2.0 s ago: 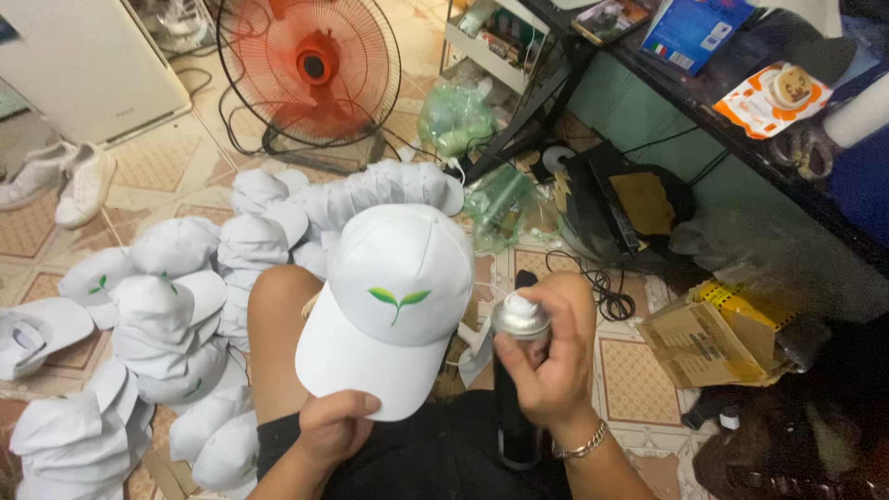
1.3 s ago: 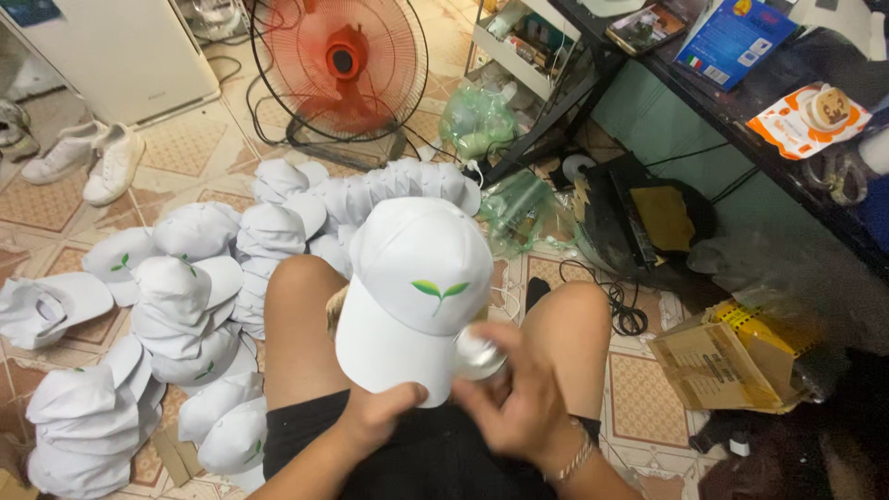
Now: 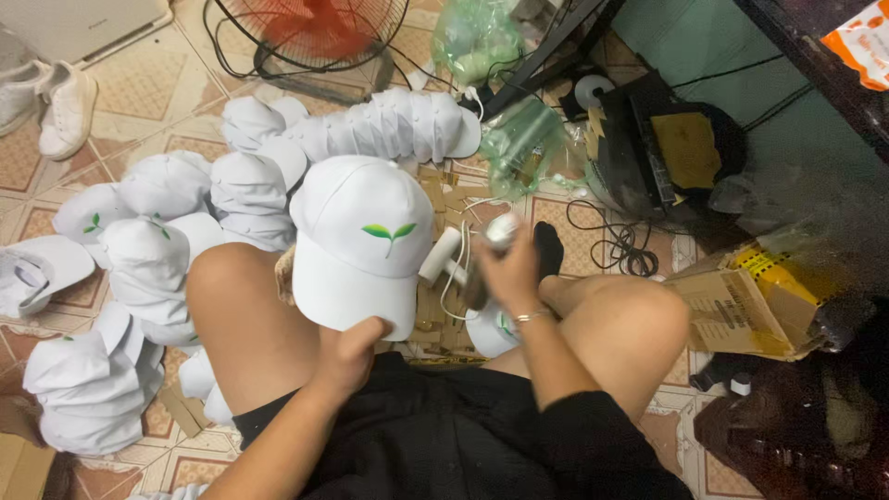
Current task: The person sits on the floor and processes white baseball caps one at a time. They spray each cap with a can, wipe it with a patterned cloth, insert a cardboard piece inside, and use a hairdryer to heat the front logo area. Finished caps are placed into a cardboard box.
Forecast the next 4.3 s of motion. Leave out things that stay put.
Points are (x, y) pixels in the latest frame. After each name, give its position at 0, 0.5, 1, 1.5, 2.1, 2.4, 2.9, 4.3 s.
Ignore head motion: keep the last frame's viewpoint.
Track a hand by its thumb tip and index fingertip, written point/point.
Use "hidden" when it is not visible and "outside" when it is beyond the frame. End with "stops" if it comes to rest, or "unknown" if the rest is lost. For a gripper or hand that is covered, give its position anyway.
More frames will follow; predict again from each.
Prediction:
white baseball cap with green sprout logo: (361, 246) (365, 260) (386, 282) (418, 327) (460, 297) (497, 235) (488, 244) (322, 228)
metal spray can: (489, 261) hidden hidden hidden hidden hidden (418, 354) (418, 354)
brown and green patterned cloth: (285, 271) (292, 282) (310, 321) (362, 406) (369, 358) (338, 282) (334, 274) hidden
watermelon plush toy: hidden hidden hidden hidden hidden (413, 345) (394, 261) (392, 273)
navy and yellow mitt: hidden hidden hidden (448, 399) (476, 348) (484, 280) (407, 201) (386, 177)
left hand: (380, 325)/(386, 303) (370, 303)/(369, 269) (389, 301)/(401, 279) (417, 480)/(407, 367) (379, 405)/(361, 380) (343, 300)/(331, 276) (336, 259)/(312, 248) (329, 254)/(329, 267)
right hand: (473, 239)/(498, 222) (423, 312)/(432, 288) (414, 345)/(414, 314) (463, 324)/(444, 322) (505, 293)/(500, 286) (528, 239)/(521, 239) (538, 242)/(537, 241) (423, 242)/(433, 235)

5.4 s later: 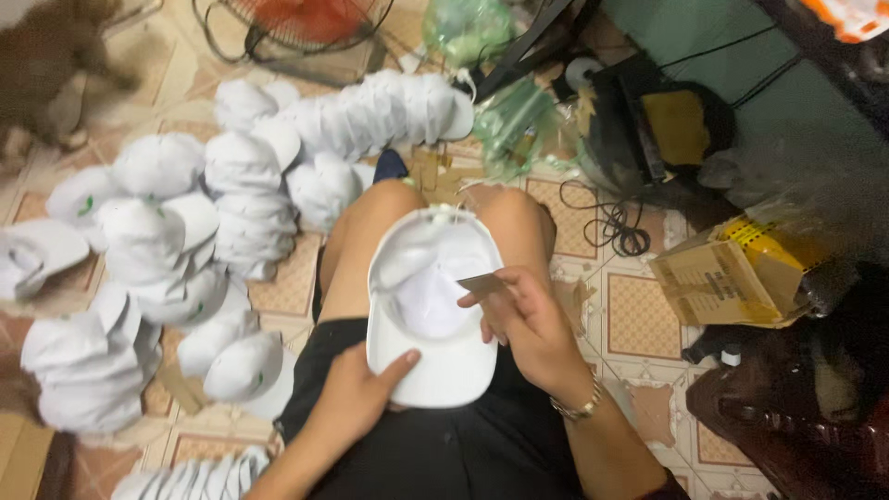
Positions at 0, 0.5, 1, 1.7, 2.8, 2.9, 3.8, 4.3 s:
white baseball cap with green sprout logo: (433, 306) (412, 283) (405, 271) (409, 271) (420, 279) (428, 263) (423, 288) (423, 295)
small brown cardboard strip: (482, 285) (421, 321) (412, 332) (430, 325) (405, 293) (405, 288) (427, 311) (426, 318)
left hand: (419, 356)/(393, 341) (407, 321)/(410, 274) (400, 334)/(410, 291) (412, 368)/(429, 316) (402, 317)/(394, 315) (403, 313)/(395, 317) (413, 318)/(407, 314) (413, 319)/(407, 317)
right hand: (493, 298)/(482, 283) (427, 331)/(425, 321) (425, 308)/(406, 286) (439, 315)/(423, 269) (428, 287)/(430, 282) (431, 284)/(435, 282) (429, 338)/(429, 312) (429, 331)/(434, 321)

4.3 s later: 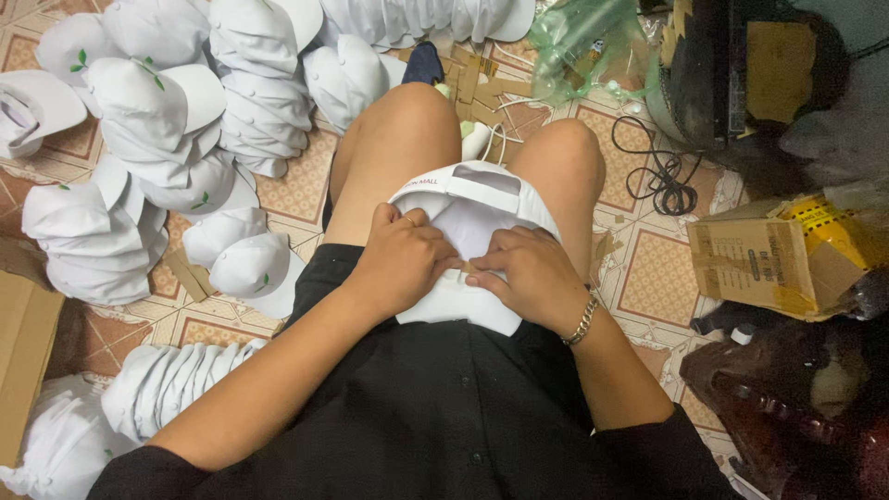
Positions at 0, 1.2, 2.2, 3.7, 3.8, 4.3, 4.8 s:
white baseball cap with green sprout logo: (469, 239) (473, 246) (478, 246) (236, 316) (279, 340) (257, 283) (254, 278)
left hand: (454, 265)/(447, 261) (400, 239)/(426, 221) (479, 283)/(493, 229) (230, 330)/(225, 308) (259, 329)/(262, 316) (234, 282)/(242, 268) (227, 278)/(234, 270)
right hand: (470, 281)/(476, 270) (550, 254)/(542, 242) (529, 241)/(558, 207) (541, 215)/(548, 197) (537, 221)/(543, 203) (525, 243)/(526, 225) (508, 242)/(507, 226)

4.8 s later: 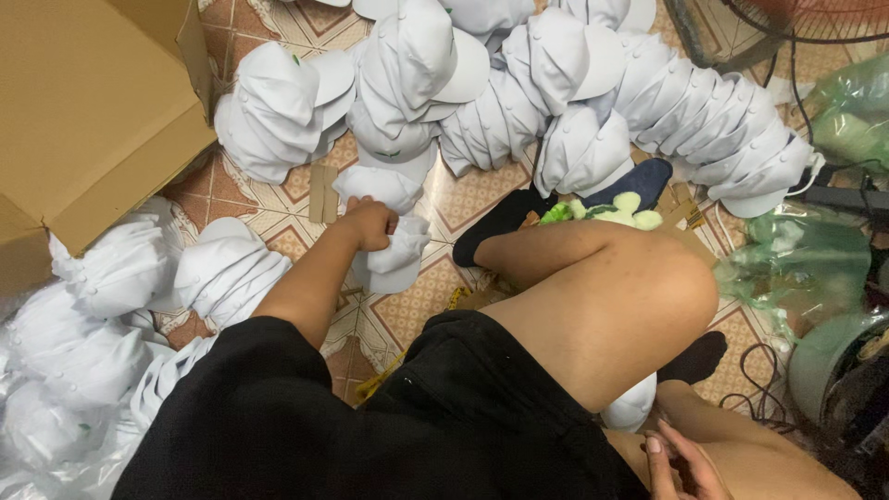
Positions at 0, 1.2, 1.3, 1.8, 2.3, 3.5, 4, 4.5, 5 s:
white baseball cap with green sprout logo: (394, 253) hidden hidden hidden hidden (399, 179) stops
white baseball cap with green sprout logo: (632, 404) (632, 404) (632, 404) (624, 393) (629, 396) (853, 450) outside (868, 211) (847, 275)
white hairdryer-style steamer: hidden (656, 324) (656, 324) (656, 324) (664, 334) (694, 309) stops
left hand: (379, 241)/(388, 237) (528, 191)/(530, 190) (588, 172)/(610, 171) (750, 304)/(755, 293) (751, 322)/(754, 310) (809, 449)/(827, 379) (885, 303)/(845, 249) (830, 211)/(783, 194) (821, 254)/(756, 236)
right hand: (652, 441)/(662, 426) (671, 396)/(674, 402) (646, 392)/(655, 411) (613, 400)/(638, 416) (613, 404)/(647, 417) (819, 447)/(816, 436) (613, 413)/(622, 428) (612, 435)/(610, 435) (646, 428)/(635, 414)

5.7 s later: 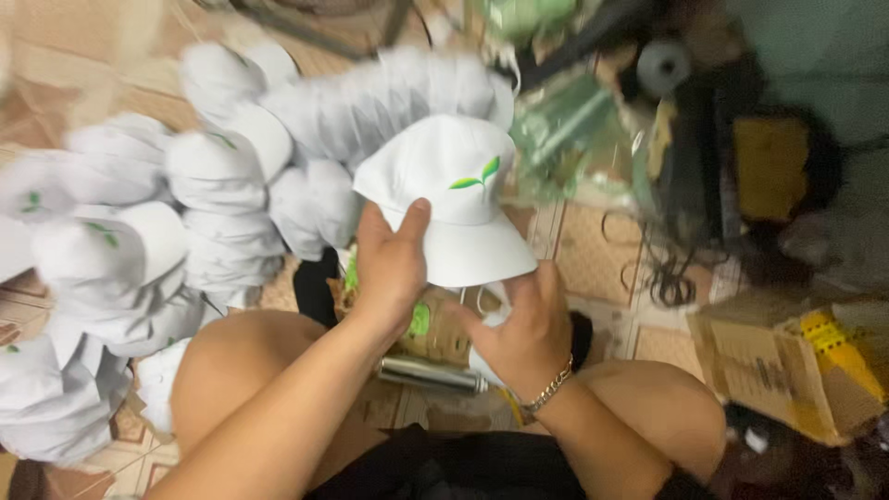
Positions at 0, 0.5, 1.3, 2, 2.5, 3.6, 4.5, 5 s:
brown and green patterned cloth: (414, 319) (414, 319) (414, 319) (414, 319) (414, 319) (414, 319) (414, 319) (391, 294)
watermelon plush toy: hidden hidden hidden (449, 194) outside (573, 410) (336, 174) (329, 134)
white baseball cap with green sprout logo: (447, 197) (456, 469) (406, 210) (272, 167) (466, 431) (487, 370) (327, 242) (318, 199)
left hand: (423, 207)/(411, 184) outside/(415, 475) (373, 277)/(370, 257) (308, 232)/(266, 223) (463, 382)/(472, 342) (462, 386)/(461, 358) (276, 224)/(263, 219) (278, 195)/(273, 194)
right hand: (459, 310)/(506, 273) (512, 486)/(512, 449) (447, 290)/(443, 269) (434, 205)/(470, 190) outside (509, 451)/(500, 430) (468, 237)/(475, 231) (356, 281)/(371, 268)

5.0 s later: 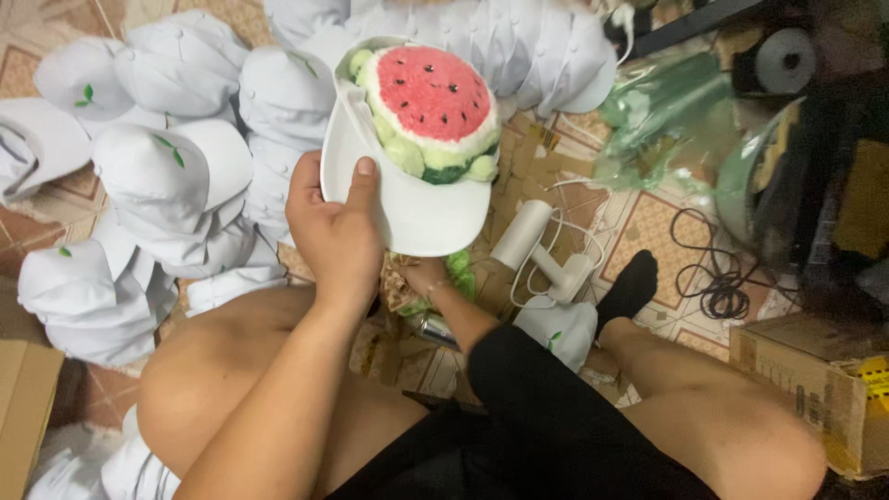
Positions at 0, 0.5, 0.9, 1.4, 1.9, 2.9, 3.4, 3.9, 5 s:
brown and green patterned cloth: (424, 285) (639, 374) outside outside (558, 479) (550, 453) (576, 471) (576, 408) hidden
watermelon plush toy: (428, 108) (573, 257) (599, 386) outside outside outside outside (587, 496) hidden
white baseball cap with green sprout logo: (403, 174) (505, 316) outside outside outside outside outside (504, 458) (542, 489)
left hand: (366, 164)/(358, 162) (468, 290)/(458, 266) outside outside outside outside outside/(504, 489) outside/(491, 473) outside
right hand: (392, 267)/(406, 255) (681, 389)/(661, 364) outside outside (486, 493)/(495, 475) outside outside outside/(501, 493) (491, 495)/(496, 469)

